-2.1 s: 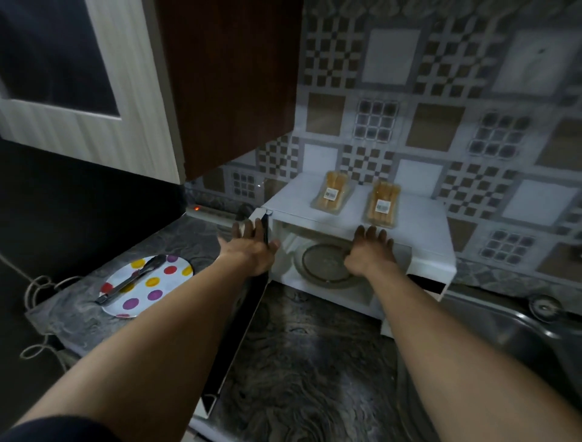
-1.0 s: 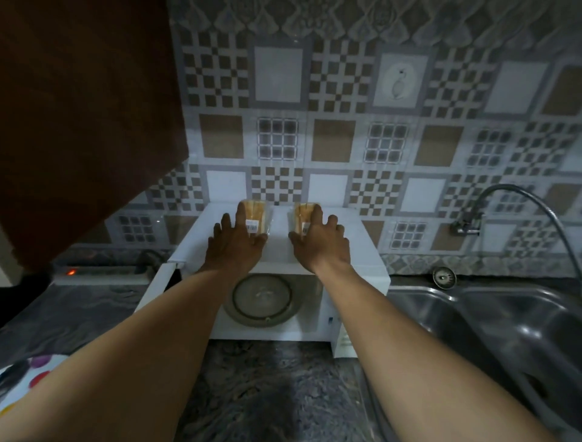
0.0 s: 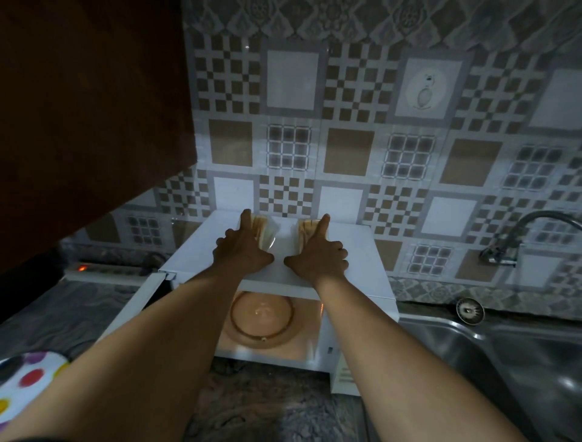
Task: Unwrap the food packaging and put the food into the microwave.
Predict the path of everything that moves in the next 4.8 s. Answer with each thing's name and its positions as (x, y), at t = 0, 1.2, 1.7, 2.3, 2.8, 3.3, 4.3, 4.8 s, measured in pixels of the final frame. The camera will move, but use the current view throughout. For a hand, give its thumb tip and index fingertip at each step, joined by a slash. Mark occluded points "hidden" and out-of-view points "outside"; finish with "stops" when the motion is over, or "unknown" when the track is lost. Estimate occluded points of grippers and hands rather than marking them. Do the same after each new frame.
clear plastic sandwich container: (308, 234) (322, 362) (299, 435) outside outside outside outside outside
clear plastic sandwich container: (261, 232) (226, 352) (224, 420) (210, 434) (210, 429) (208, 436) stops
sliced bread sandwich: (308, 233) (323, 357) (300, 429) outside outside outside stops
sliced bread sandwich: (259, 231) (226, 350) (222, 418) (210, 433) (210, 428) (209, 433) stops
left hand: (272, 258)/(246, 208) (254, 407)/(198, 319) outside/(192, 395) outside/(189, 412) outside/(189, 410) outside outside outside
right hand: (285, 259)/(332, 215) (277, 411)/(363, 334) outside/(336, 403) outside/(318, 429) outside/(317, 420) outside/(310, 439) outside outside

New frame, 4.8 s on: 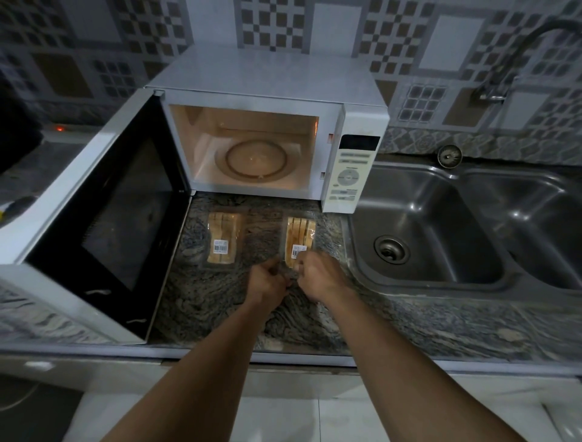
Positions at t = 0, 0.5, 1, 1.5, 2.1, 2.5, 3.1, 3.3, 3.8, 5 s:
clear plastic sandwich container: (299, 242) (299, 240) (302, 239) (303, 225) (297, 222) (299, 226) (299, 234) (298, 239) stops
sliced bread sandwich: (299, 241) (299, 241) (299, 241) (301, 236) (297, 229) (304, 226) (335, 237) (346, 232) (317, 191) (275, 142)
left hand: (288, 280)/(281, 261) (275, 267)/(272, 247) (281, 228)/(294, 208) (291, 203)/(296, 190) (288, 204)/(294, 195) (287, 204)/(296, 195) (280, 218)/(291, 202) (275, 234)/(290, 219) (267, 233)/(273, 226) (269, 225)/(265, 213)
right hand: (305, 268)/(299, 268) (308, 259)/(298, 245) (315, 231)/(313, 210) (295, 248)/(316, 231) (285, 244)/(308, 232) (296, 239)/(319, 228) (322, 245)/(341, 245) (333, 241)/(351, 242) (304, 200)/(330, 193) (262, 148)/(273, 145)

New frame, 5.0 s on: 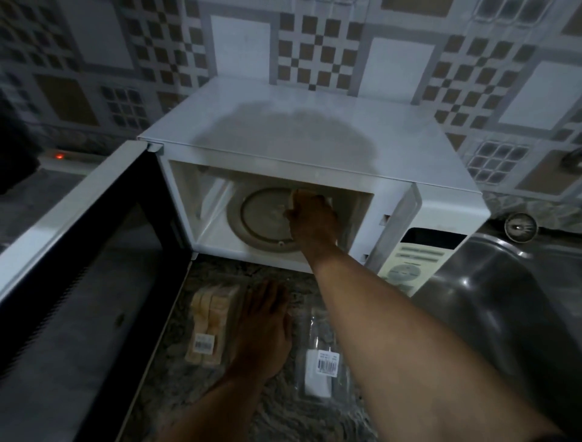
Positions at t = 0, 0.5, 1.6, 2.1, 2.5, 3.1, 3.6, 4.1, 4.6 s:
clear plastic sandwich container: (211, 325) (211, 325) (211, 325) (211, 325) (213, 321) (220, 314) (219, 313) (222, 314) (208, 310)
left hand: (285, 315)/(281, 291) (286, 317)/(281, 298) (281, 360)/(281, 315) (195, 411)/(198, 398) (183, 378)/(165, 366) (194, 365)/(201, 337) (186, 369)/(195, 327) (184, 367)/(190, 328) (185, 329)/(169, 284)
right hand: (286, 210)/(300, 204) (280, 210)/(294, 192) (296, 266)/(300, 245) (230, 347)/(229, 328) (182, 372)/(218, 331) (202, 382)/(202, 354) (198, 372)/(205, 362) (208, 362)/(201, 361) (214, 331)/(200, 298)

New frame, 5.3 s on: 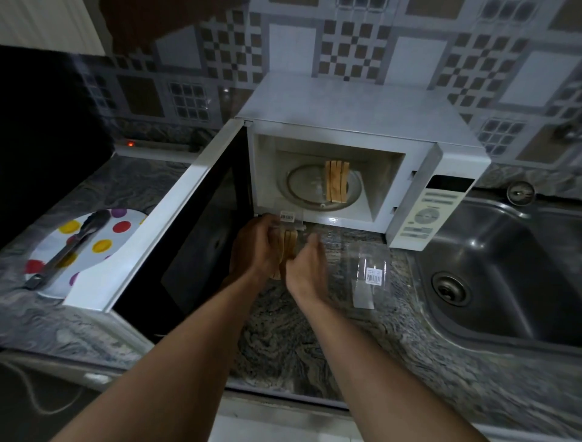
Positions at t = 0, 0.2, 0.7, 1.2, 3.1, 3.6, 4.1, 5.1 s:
clear plastic sandwich container: (286, 242) (286, 240) (285, 237) (283, 238) (275, 249) stops
sliced bread sandwich: (285, 252) (284, 247) (282, 244) (282, 242) hidden hidden (316, 170) (314, 178)
left hand: (273, 232)/(282, 221) (271, 230)/(280, 219) (269, 231)/(280, 219) (269, 226)/(281, 219) (320, 265)/(322, 244) (328, 247)/(328, 237) (327, 253)/(327, 240) (303, 295)/(303, 285)
right hand: (298, 256)/(304, 239) (288, 250)/(295, 248) (278, 254)/(292, 249) (296, 250)/(297, 245) unknown

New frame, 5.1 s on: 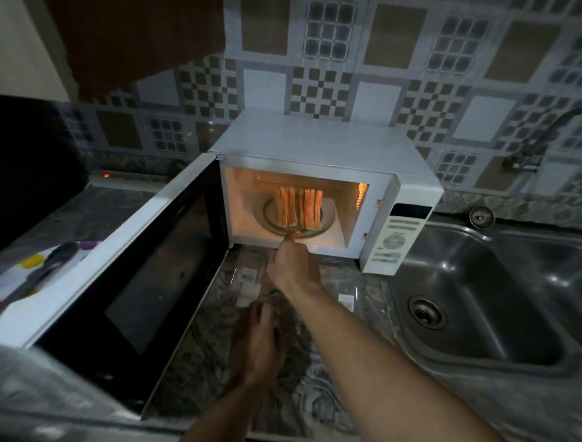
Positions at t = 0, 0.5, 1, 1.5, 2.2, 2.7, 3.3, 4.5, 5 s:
clear plastic sandwich container: (248, 278) (248, 278) (254, 285) (255, 288) (253, 286) (253, 290) hidden (257, 293) (261, 284)
left hand: (274, 327)/(275, 316) (238, 302)/(229, 300) (237, 310)/(239, 303) (233, 308)/(234, 303) (234, 309)/(230, 309) (236, 310)/(235, 310) (268, 277)/(267, 267) (317, 326)/(313, 306) (291, 310)/(274, 291)
right hand: (273, 251)/(281, 250) (263, 298)/(269, 275) (264, 303)/(268, 286) (273, 301)/(269, 289) (264, 313)/(273, 298) (263, 314)/(268, 313) (295, 285)/(308, 264) (350, 332)/(351, 311) (332, 313)/(363, 283)

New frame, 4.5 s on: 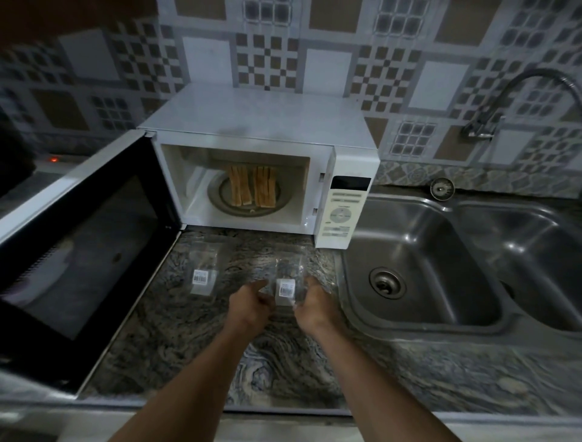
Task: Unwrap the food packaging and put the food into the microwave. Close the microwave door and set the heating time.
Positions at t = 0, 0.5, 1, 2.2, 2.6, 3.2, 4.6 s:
white microwave door with dark window: (73, 255) (73, 255) (73, 255) (73, 255) (73, 255) (73, 255) (101, 266)
clear plastic sandwich container: (287, 281) (291, 277) (283, 270) (284, 124) (284, 91) (283, 81) (189, 88)
clear plastic sandwich container: (204, 271) (207, 262) (208, 266) (178, 104) (217, 87) (234, 83) (117, 80)
left hand: (265, 299)/(263, 281) (234, 285)/(217, 268) (226, 286)/(196, 240) (217, 149)/(147, 57) (241, 123)/(202, 62) (254, 114)/(218, 61) (25, 188)/(49, 193)
right hand: (296, 304)/(299, 283) (276, 287)/(309, 256) (260, 296)/(295, 246) (260, 164)/(316, 99) (267, 113)/(309, 64) (269, 106)/(304, 66) (54, 208)/(109, 191)

